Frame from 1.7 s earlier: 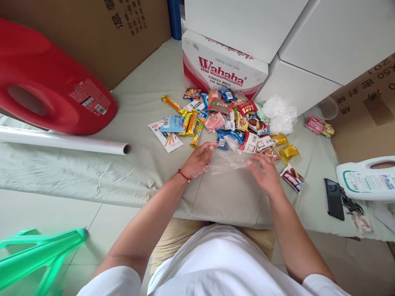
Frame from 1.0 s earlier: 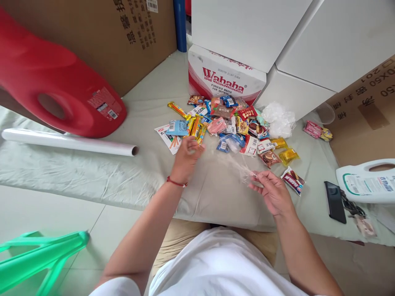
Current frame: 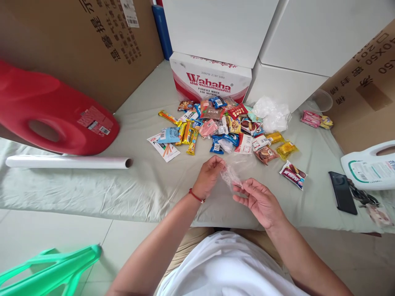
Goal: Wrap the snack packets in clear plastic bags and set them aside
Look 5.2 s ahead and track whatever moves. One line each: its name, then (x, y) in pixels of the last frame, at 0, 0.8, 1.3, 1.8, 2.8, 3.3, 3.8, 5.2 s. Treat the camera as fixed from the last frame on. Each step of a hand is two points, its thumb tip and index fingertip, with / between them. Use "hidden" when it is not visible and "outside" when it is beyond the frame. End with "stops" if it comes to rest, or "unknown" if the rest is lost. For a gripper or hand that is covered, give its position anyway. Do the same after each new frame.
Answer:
clear plastic bag: (231, 174) (218, 187) (221, 202) (228, 202) (223, 194) (217, 189) (199, 189) (225, 192)
left hand: (227, 161)/(223, 168) (189, 171)/(186, 178) (184, 190)/(180, 194) (192, 187)/(190, 191) (190, 190)/(190, 194) (181, 193)/(180, 196) (86, 205)/(81, 192) (208, 176)/(210, 167)
right hand: (245, 183)/(245, 188) (250, 177)/(253, 180) (251, 180)/(256, 182) (257, 167)/(256, 171) (226, 155)/(221, 158) (199, 152)/(192, 151) (180, 149)/(174, 151) (245, 159)/(238, 153)

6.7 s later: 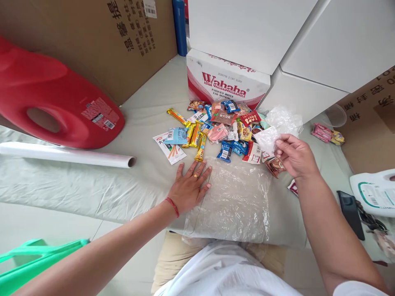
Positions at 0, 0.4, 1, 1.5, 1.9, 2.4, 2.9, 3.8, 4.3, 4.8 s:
pink snack packet: (218, 133) (218, 133) (215, 133) (257, 153) (230, 184) (227, 192) (224, 193) (231, 189) stops
pink snack packet: (244, 109) (244, 109) (244, 109) (244, 109) (244, 109) (244, 109) (244, 109) (244, 109) (231, 113) (240, 145)
translucent white snack packet: (267, 140) (351, 115) (263, 129) (225, 135) stops
blue cookie packet: (230, 107) (230, 107) (230, 107) (230, 107) (230, 107) (230, 107) (230, 107) (230, 107) (219, 94) (203, 111)
left hand: (209, 183)/(212, 168) (206, 181)/(212, 168) (207, 181)/(211, 167) (209, 183)/(211, 167) (207, 181)/(211, 167) (207, 180)/(211, 165) (207, 180)/(211, 164) (200, 178)/(204, 164) stops
right hand: (276, 143)/(278, 139) (310, 128)/(308, 122) (220, 134)/(211, 131) (255, 156)/(252, 158) (233, 191)/(230, 177) (256, 192)/(258, 177) (226, 201)/(222, 186) (238, 169)/(235, 166) (231, 118)/(228, 108) (237, 139)/(234, 132)

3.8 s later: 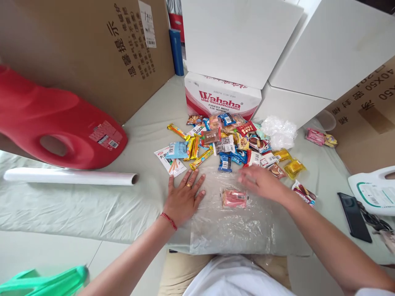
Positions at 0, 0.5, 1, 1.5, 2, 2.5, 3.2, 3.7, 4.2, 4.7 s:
clear plastic bag: (232, 215) (232, 215) (232, 215) (232, 215) (232, 215) (232, 215) (236, 196) (236, 197) (240, 197) (241, 197)
pink snack packet: (238, 120) (228, 126) (238, 156) (230, 197) (235, 196) stops
blue cookie packet: (226, 120) (215, 110) (201, 126) stops
left hand: (203, 192)/(206, 177) (202, 191)/(205, 177) (203, 191)/(205, 177) (203, 191)/(206, 176) (199, 190)/(202, 176) (194, 258)/(210, 237) (206, 185)/(205, 189) (163, 197)/(166, 196) (219, 215)/(215, 194) (227, 227)/(240, 214)
right hand: (239, 180)/(236, 176) (229, 130)/(224, 121) (236, 152)/(232, 144) (231, 210)/(230, 190) (239, 213)/(235, 191) (262, 257)/(251, 242) (265, 190)/(261, 193) (258, 180)/(249, 169) (224, 171)/(225, 176) (215, 169)/(219, 171)

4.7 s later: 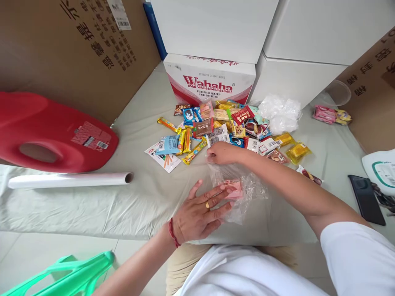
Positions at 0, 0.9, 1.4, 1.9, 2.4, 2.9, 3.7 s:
clear plastic bag: (238, 187) (234, 189) (230, 185) (228, 181) (230, 184) (237, 186) (230, 189)
pink snack packet: (232, 191) (232, 191) (232, 191) (232, 191) (228, 192) (232, 191) (218, 191)
pink snack packet: (231, 187) (231, 187) (231, 187) (231, 187) (227, 189) (231, 188) (218, 188)
left hand: (222, 219)/(234, 206) (194, 200)/(213, 185) (190, 190)/(191, 197) (183, 188)/(182, 187) (217, 182)/(224, 176) (219, 183)/(221, 175) (208, 181)/(210, 184)
right hand: (209, 161)/(214, 162) (242, 203)/(233, 195) (233, 177)/(236, 183) (226, 195)/(216, 186) (233, 189)/(227, 176) (227, 163)/(226, 164) (228, 203)/(214, 195)

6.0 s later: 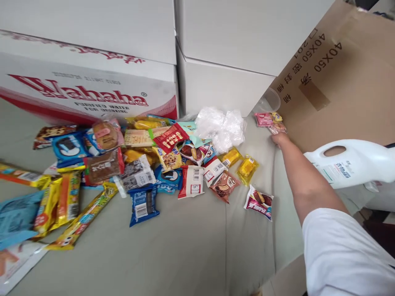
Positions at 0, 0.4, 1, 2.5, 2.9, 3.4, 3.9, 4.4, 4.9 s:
clear plastic bag: hidden hidden (197, 121) (155, 255) (155, 243) (158, 232) (160, 230) (155, 237) (161, 236)

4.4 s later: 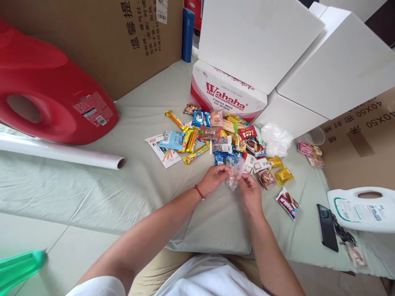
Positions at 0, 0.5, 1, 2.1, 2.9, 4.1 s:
clear plastic bag: (235, 174) (235, 176) (232, 178) (231, 177) (235, 173) (234, 200)
left hand: (235, 172)/(232, 174) (221, 158)/(221, 163) (229, 164)/(231, 170) (224, 156)/(229, 164) (220, 151)/(226, 160) (217, 150)/(226, 171)
right hand: (238, 176)/(238, 177) (248, 183)/(247, 187) (244, 174)/(246, 175) (246, 174)/(246, 176) (261, 178)/(261, 179) (227, 167)/(228, 166)

